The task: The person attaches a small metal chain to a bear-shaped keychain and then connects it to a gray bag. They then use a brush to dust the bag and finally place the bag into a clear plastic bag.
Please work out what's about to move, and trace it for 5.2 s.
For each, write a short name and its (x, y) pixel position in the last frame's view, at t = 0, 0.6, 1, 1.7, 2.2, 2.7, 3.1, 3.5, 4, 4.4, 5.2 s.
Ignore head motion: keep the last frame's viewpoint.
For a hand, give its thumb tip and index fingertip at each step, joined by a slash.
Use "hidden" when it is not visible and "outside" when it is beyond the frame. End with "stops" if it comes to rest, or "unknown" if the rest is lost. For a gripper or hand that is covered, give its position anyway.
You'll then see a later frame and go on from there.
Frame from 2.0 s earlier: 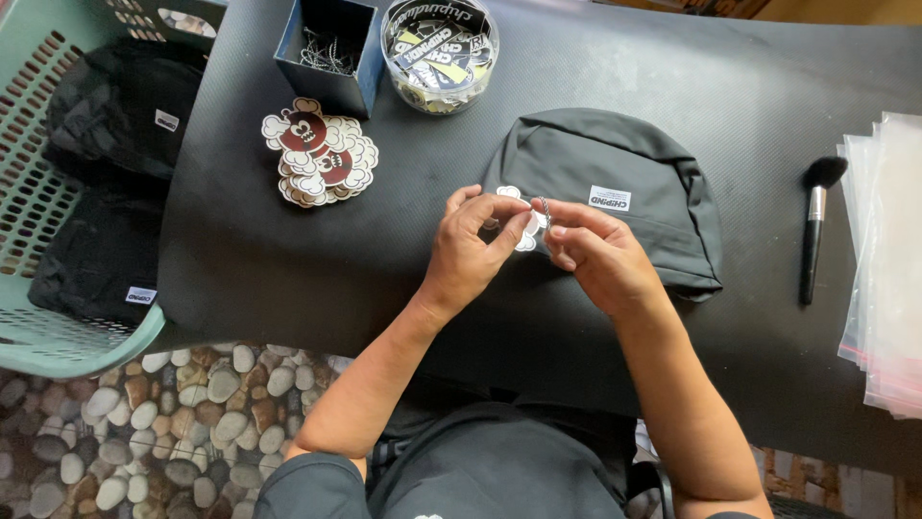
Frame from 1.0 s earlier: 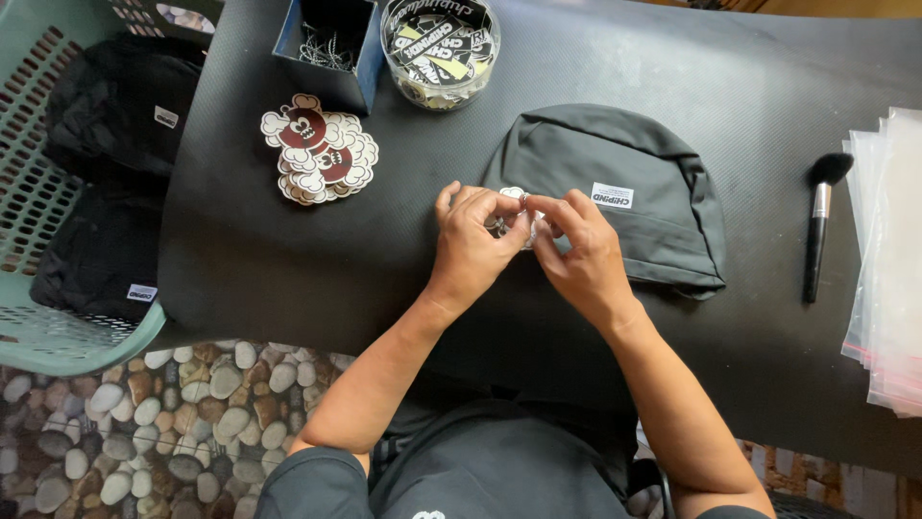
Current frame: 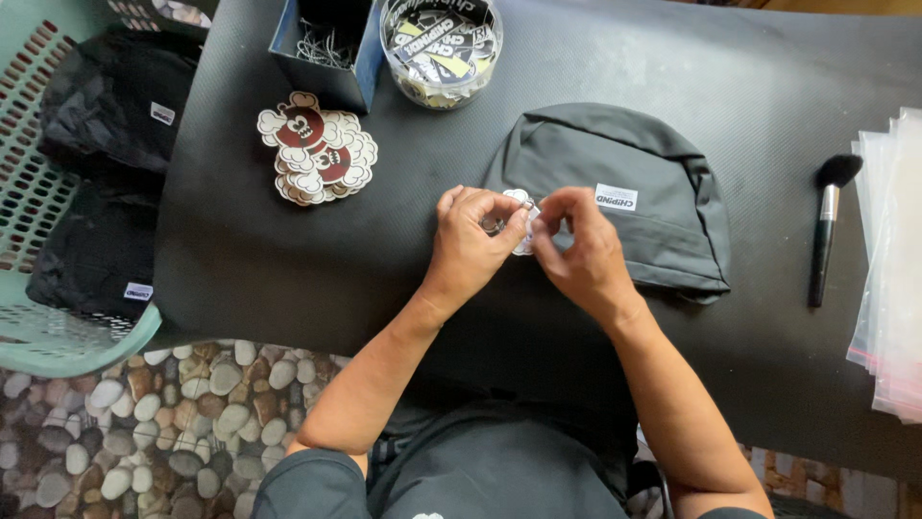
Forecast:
right hand: (538, 224)/(544, 206) (542, 217)/(535, 199) (542, 218)/(530, 207) (531, 222)/(533, 210) (530, 218)/(534, 206) (522, 225)/(525, 201) (536, 206)/(530, 201) (526, 224)/(532, 209) (528, 218)/(532, 210) (530, 215)/(531, 208) (564, 206)/(561, 208)

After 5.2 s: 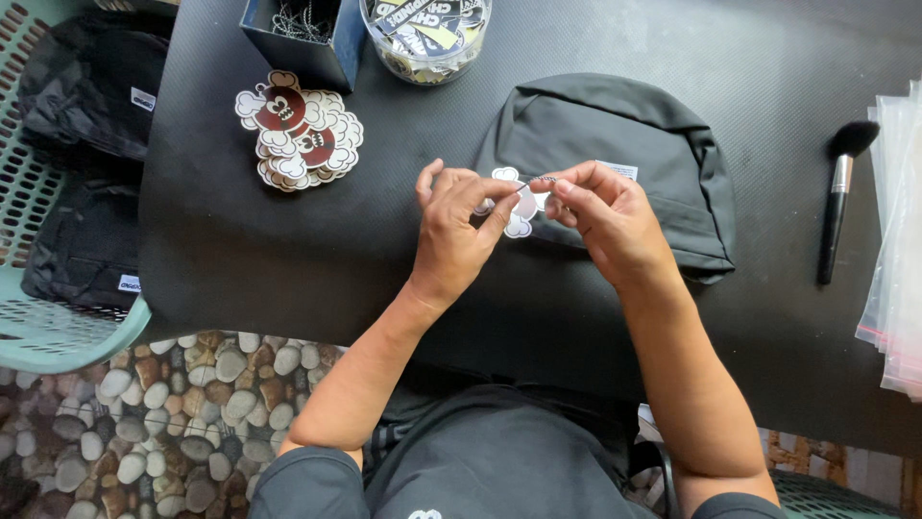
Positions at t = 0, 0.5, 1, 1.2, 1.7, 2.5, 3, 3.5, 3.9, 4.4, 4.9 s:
small metal ball chain: (534, 182) (522, 188) (516, 192) (515, 193) (517, 197) (527, 182) (525, 179) (521, 179) (514, 188) stops
right hand: (558, 186)/(556, 189) (523, 199)/(523, 198) (517, 205)/(525, 209) (518, 207)/(520, 211) (523, 202)/(525, 196) (520, 205)/(523, 202) (521, 197)/(520, 196) (520, 196)/(524, 188) (524, 201)/(521, 194) (529, 196)/(526, 192) (521, 195)/(525, 190)

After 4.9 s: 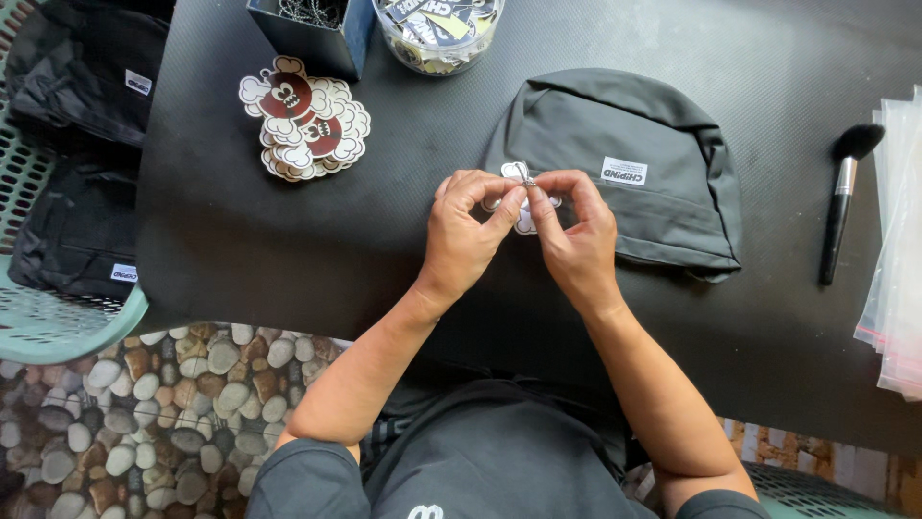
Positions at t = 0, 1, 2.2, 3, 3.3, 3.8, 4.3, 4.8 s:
small metal ball chain: (524, 177) (531, 183) (545, 187) stops
left hand: (524, 194)/(520, 191) (536, 201)/(530, 192) (546, 200)/(538, 196) (542, 201)/(536, 196) (543, 199)/(539, 192) (546, 194)/(543, 186) (546, 187)/(543, 178) (545, 196)/(541, 188)
right hand: (532, 188)/(536, 183) (539, 192)/(545, 190) (555, 188)/(557, 189) (557, 191)/(558, 191) (559, 190)/(559, 192) (562, 188)/(561, 192) (559, 190)/(559, 187) (522, 213)/(534, 205)

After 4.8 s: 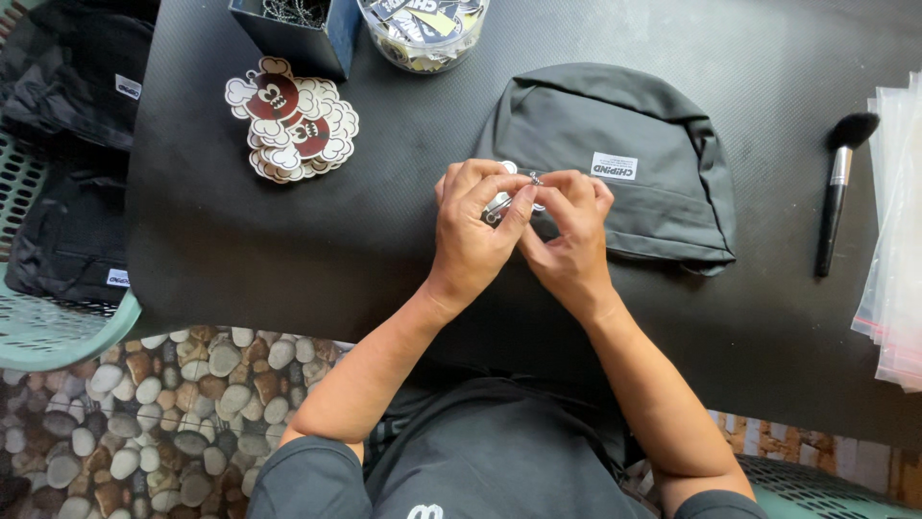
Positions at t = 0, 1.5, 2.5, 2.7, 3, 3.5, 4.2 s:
red and white bear-shaped tag: (509, 196) (559, 167) (549, 163) stops
small metal ball chain: (534, 179) (518, 203) stops
black makeup brush: (837, 192) (837, 192) (837, 192) (837, 192) (835, 194) (827, 170) (624, 129)
left hand: (533, 192)/(529, 184) (511, 179)/(513, 164) (531, 216)/(515, 162) (537, 220)/(508, 156) (536, 220)/(513, 165) (536, 225)/(518, 159) (542, 226)/(517, 163)
right hand: (512, 210)/(524, 202) (546, 214)/(580, 130) (705, 229)/(725, 203) (791, 248)/(850, 232) (808, 251)/(826, 252) (865, 230)/(873, 222) (669, 142)/(645, 131)

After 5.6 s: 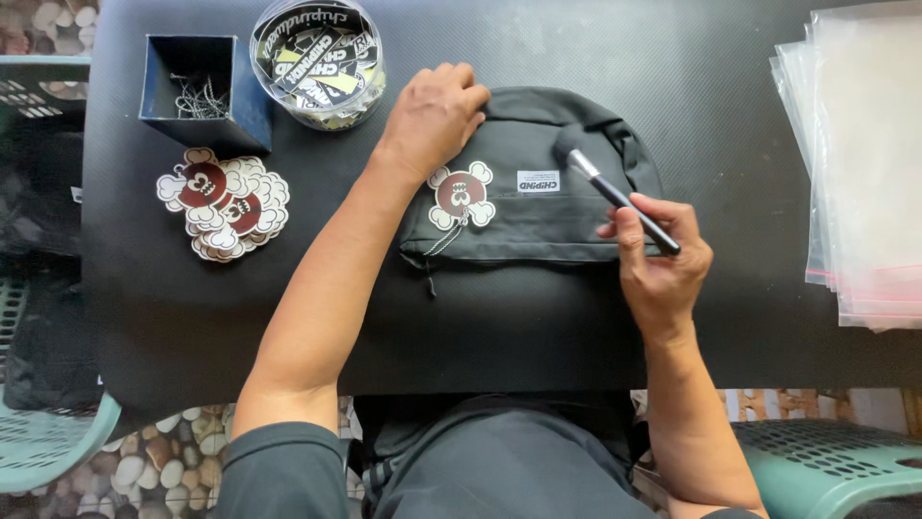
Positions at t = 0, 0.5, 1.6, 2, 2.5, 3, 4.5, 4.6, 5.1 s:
black makeup brush: (612, 190) (619, 161) (647, 175) (680, 258) (685, 268) (654, 180) (620, 258) (657, 256) (612, 281)
left hand: (481, 116)/(474, 104) (479, 92)/(468, 98) (463, 120)/(465, 106) (554, 137)/(577, 103) (593, 109)/(606, 112) (587, 106)/(598, 74) (441, 251)/(406, 214) stops
right hand: (625, 211)/(633, 205) (633, 174)/(639, 168) (669, 184)/(668, 182) (704, 268)/(698, 263) (682, 303)/(691, 284) (660, 196)/(659, 179) (661, 266)/(652, 259) (689, 264)/(680, 258) (620, 310)/(621, 295)

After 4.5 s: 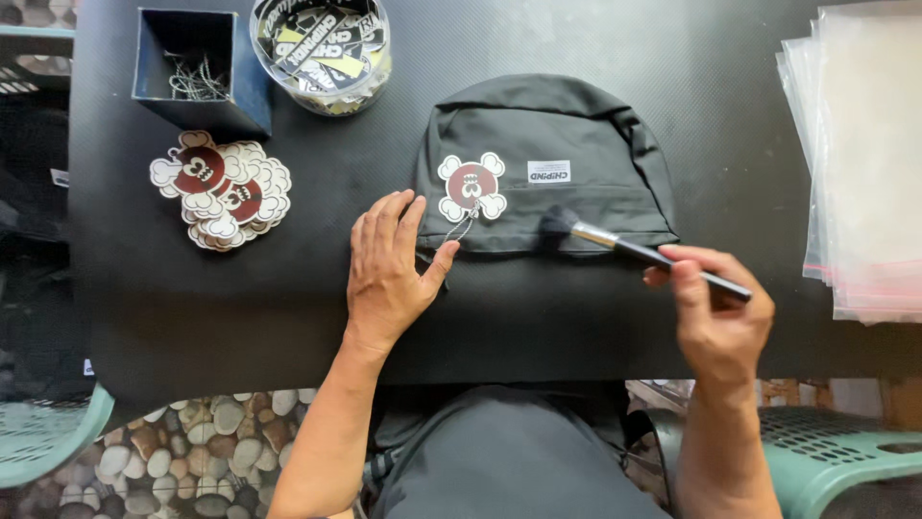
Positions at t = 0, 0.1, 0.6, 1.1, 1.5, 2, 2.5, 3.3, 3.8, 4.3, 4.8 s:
gray fabric pouch bag: (546, 167) (546, 167) (546, 167) (546, 167) (546, 167) (544, 168) (652, 188) (547, 176) stops
red and white bear-shaped tag: (471, 186) (471, 186) (471, 186) (471, 186) (471, 186) (471, 186) (526, 207) hidden hidden hidden hidden
black makeup brush: (641, 252) (679, 251) (633, 275) (557, 198) (723, 153) (716, 194) (896, 149) (612, 227) (620, 107) (707, 158) (638, 266)
left hand: (454, 241)/(419, 204) (455, 242)/(421, 203) (456, 243)/(418, 203) (459, 243)/(422, 203) (454, 241)/(422, 202) (486, 264)/(473, 213) (489, 253)/(506, 212) (477, 214)/(478, 213) (461, 214)/(470, 207) (482, 210)/(457, 228) (502, 224)/(496, 210)
right hand: (678, 260)/(667, 253) (706, 259)/(695, 252) (635, 303)/(636, 288) (573, 223)/(567, 201) (709, 180)/(705, 162) (667, 225)/(688, 217) (854, 281)/(841, 256) (639, 198)/(630, 201) (652, 95)/(633, 100) (720, 166)/(716, 158) (669, 261)/(656, 263)

